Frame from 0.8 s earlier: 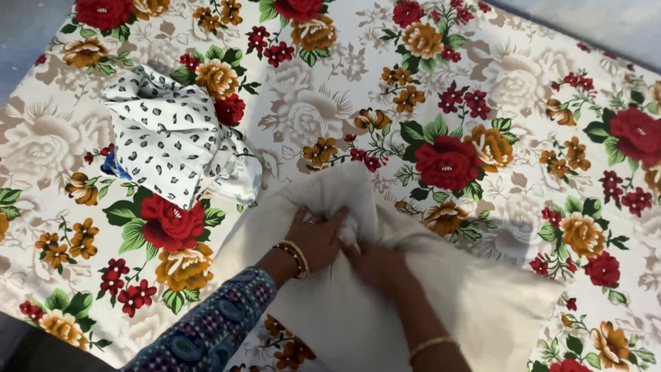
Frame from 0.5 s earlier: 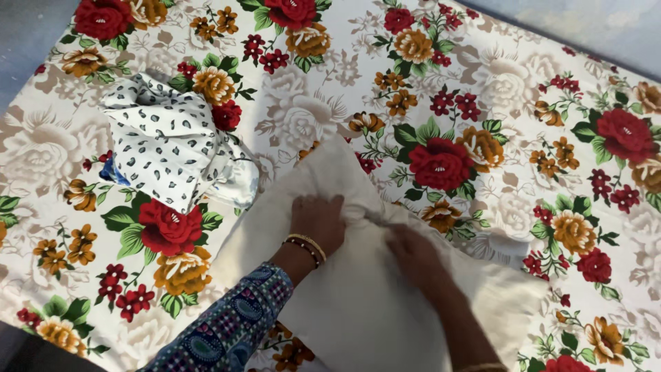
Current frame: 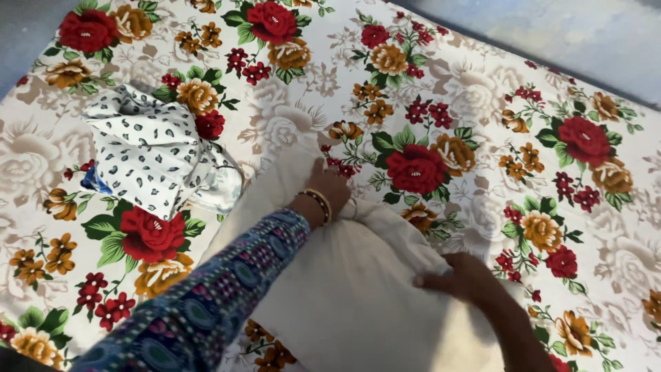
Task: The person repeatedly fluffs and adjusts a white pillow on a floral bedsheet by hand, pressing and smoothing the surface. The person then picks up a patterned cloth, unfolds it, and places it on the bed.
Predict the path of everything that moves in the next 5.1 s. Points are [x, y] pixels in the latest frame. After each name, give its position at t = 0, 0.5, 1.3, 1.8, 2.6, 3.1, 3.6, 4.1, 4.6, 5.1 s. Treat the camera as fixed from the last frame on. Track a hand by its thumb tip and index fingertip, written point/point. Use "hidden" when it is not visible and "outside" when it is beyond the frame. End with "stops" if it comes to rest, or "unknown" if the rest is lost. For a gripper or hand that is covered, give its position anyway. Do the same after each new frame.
white pillow: [356, 284] [399, 191] [377, 239] [373, 244] [375, 239] [378, 238] [404, 253] [407, 303] [385, 272] [395, 242]
white patterned pillowcase cloth: [157, 153] [157, 153] [157, 153] [157, 153] [157, 153] [157, 153] [157, 153] [157, 153] [157, 153] [155, 166]
left hand: [335, 201]/[338, 195] [306, 177]/[318, 162] [334, 194]/[318, 158] [350, 189]/[345, 156] [300, 154]/[277, 132] [306, 246]/[288, 204] [307, 218]/[301, 243] [336, 190]/[327, 191] [237, 222]/[224, 215] [170, 193]/[163, 182]
right hand: [422, 285]/[438, 278] [488, 308]/[494, 297] [410, 224]/[433, 201] [422, 227]/[451, 205] [481, 241]/[505, 237] [415, 283]/[447, 255] [510, 282]/[503, 294] [531, 355]/[534, 326] [331, 315]/[366, 268] [370, 284]/[373, 246]

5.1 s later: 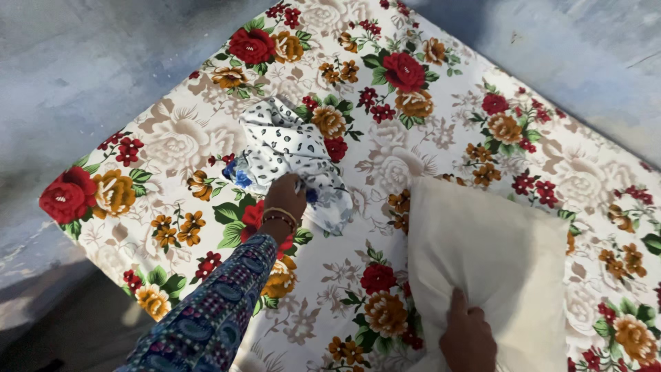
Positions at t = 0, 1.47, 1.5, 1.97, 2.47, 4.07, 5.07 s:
white pillow: [485, 295] [451, 356] [451, 356] [451, 356] [451, 356] [451, 356] [450, 285]
white patterned pillowcase cloth: [290, 160] [558, 227] [552, 223] [509, 170] [585, 303] outside [320, 142]
left hand: [304, 187]/[300, 176] outside outside/[656, 120] outside unknown
right hand: [451, 327]/[460, 291] outside outside outside unknown

